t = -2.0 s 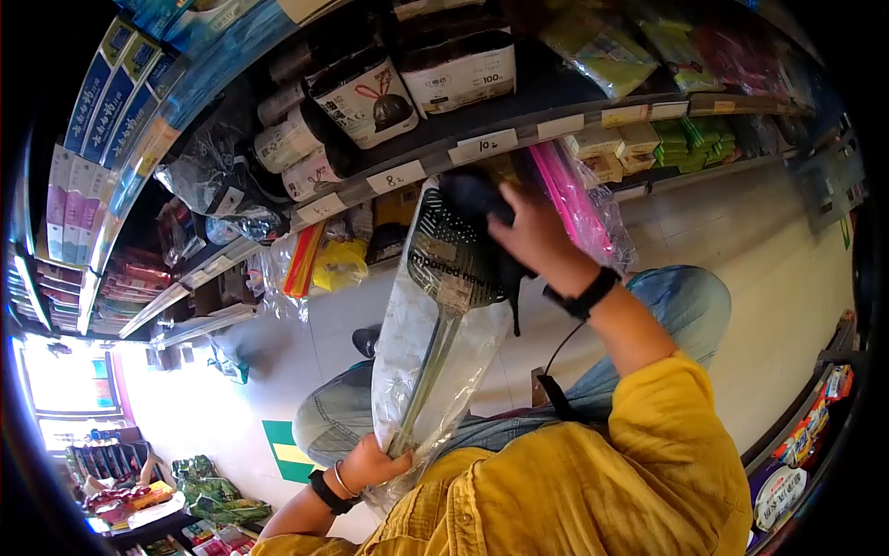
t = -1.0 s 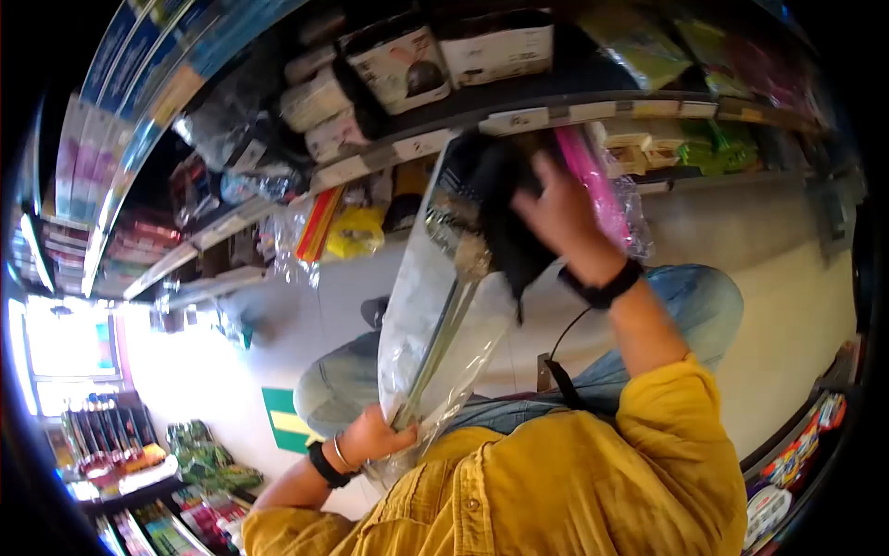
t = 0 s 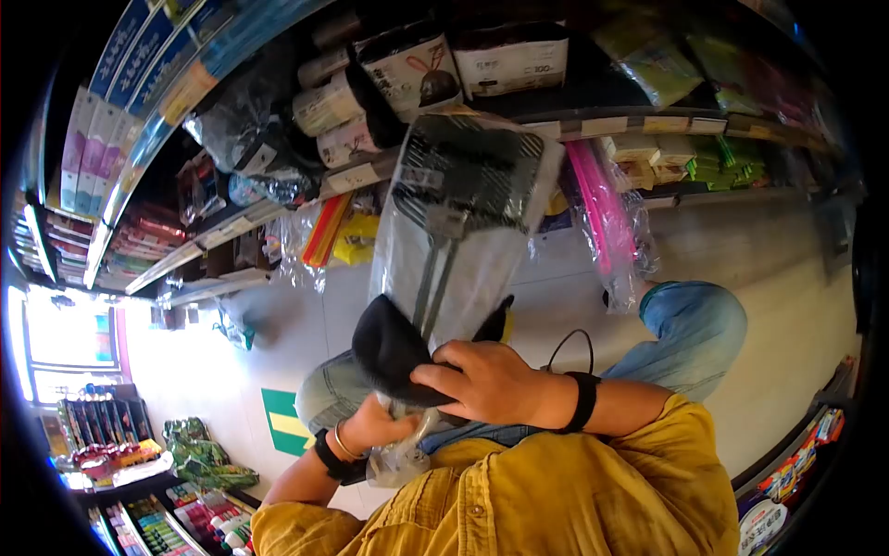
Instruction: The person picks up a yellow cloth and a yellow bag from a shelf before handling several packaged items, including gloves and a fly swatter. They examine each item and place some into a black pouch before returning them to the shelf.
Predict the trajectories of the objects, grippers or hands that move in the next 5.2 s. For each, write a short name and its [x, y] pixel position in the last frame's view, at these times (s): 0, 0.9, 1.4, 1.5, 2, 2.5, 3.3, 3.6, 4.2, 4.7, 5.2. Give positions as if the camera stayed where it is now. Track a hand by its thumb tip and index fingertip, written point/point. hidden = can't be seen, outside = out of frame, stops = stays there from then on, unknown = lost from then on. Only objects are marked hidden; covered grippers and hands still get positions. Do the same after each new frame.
fly swatters in clear plastic bag: [447, 257] [425, 294] [410, 339] [411, 346] [422, 361] [412, 370] [408, 337] [394, 351] [400, 368] [404, 366] [403, 355]
black cloth mitt: [406, 354] [542, 218] [520, 333] [522, 335] [548, 327] [390, 336] [365, 361] [402, 353] [398, 313] [378, 320] [440, 286]
left hand: [422, 417]/[428, 381] [374, 421]/[356, 396] [330, 418]/[322, 389] [351, 434]/[333, 400] [355, 441]/[314, 403] [358, 434]/[330, 415] [358, 433]/[334, 415] [357, 433]/[330, 416] [360, 448]/[340, 436] stops
right hand: [447, 374]/[429, 342] [555, 193]/[565, 161] [509, 271]/[496, 274] [499, 291]/[493, 279] [525, 290]/[529, 283] [409, 360]/[408, 337] [382, 387]/[375, 373] [426, 357]/[412, 342] [415, 312]/[406, 290] [401, 332]/[390, 311] [446, 311]/[446, 291]

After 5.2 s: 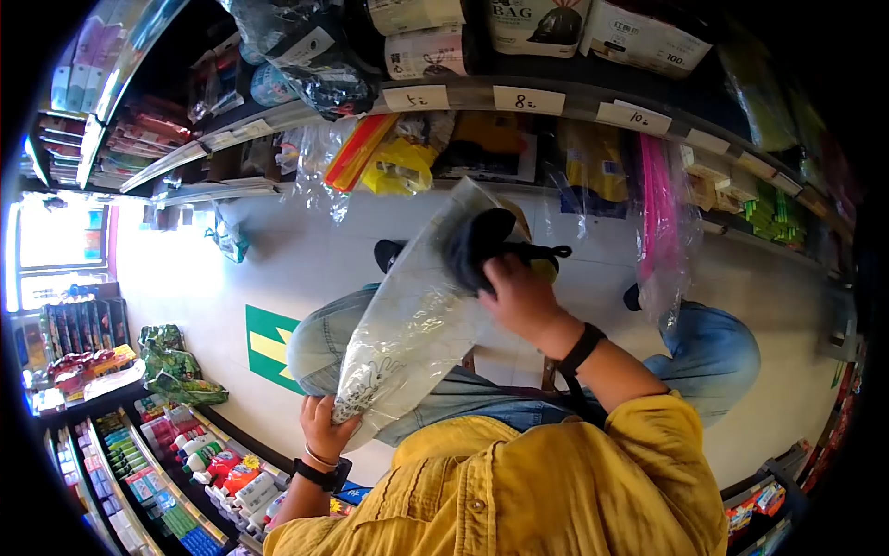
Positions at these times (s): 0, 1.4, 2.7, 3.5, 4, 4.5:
fly swatters in clear plastic bag: [417, 309] [363, 145] [330, 158] stops
black cloth mitt: [489, 250] [584, 283] [562, 288] [555, 238] [534, 324] [507, 381]
packaged yellow rubber gloves: [593, 167] [593, 167] [593, 167] [592, 166] [566, 207] [554, 265]
left hand: [357, 408]/[337, 393] [339, 176]/[321, 164] [492, 278]/[500, 252] [478, 283]/[481, 268] [513, 224]/[503, 245] [538, 254]/[544, 264]
right hand: [489, 280]/[495, 258] [588, 288]/[602, 270] [572, 267]/[567, 266] [585, 206]/[570, 210] [574, 281]/[553, 277] [522, 340]/[518, 329]

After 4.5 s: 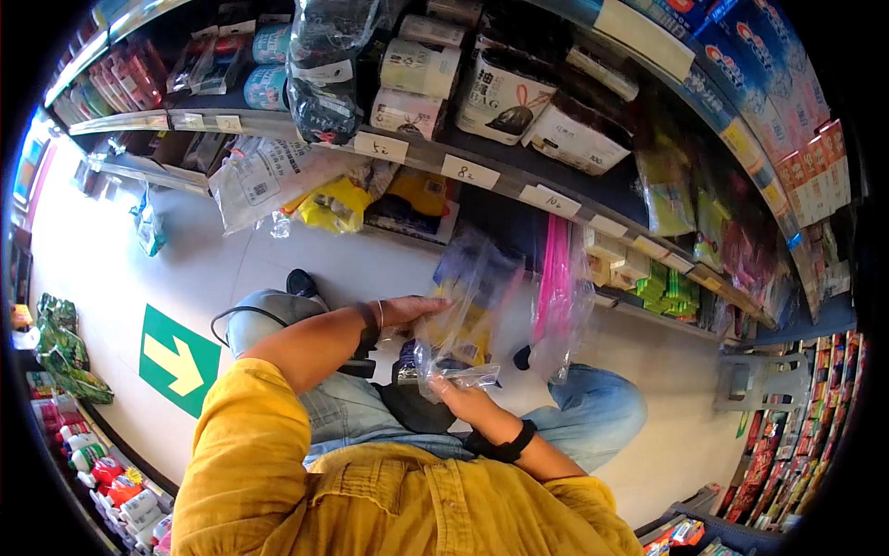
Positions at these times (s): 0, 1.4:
black cloth mitt: [417, 406] [508, 275]
packaged yellow rubber gloves: [465, 309] [454, 365]
left hand: [451, 299]/[453, 311] [392, 389]/[409, 370]
right hand: [434, 368]/[427, 362] [514, 266]/[526, 252]

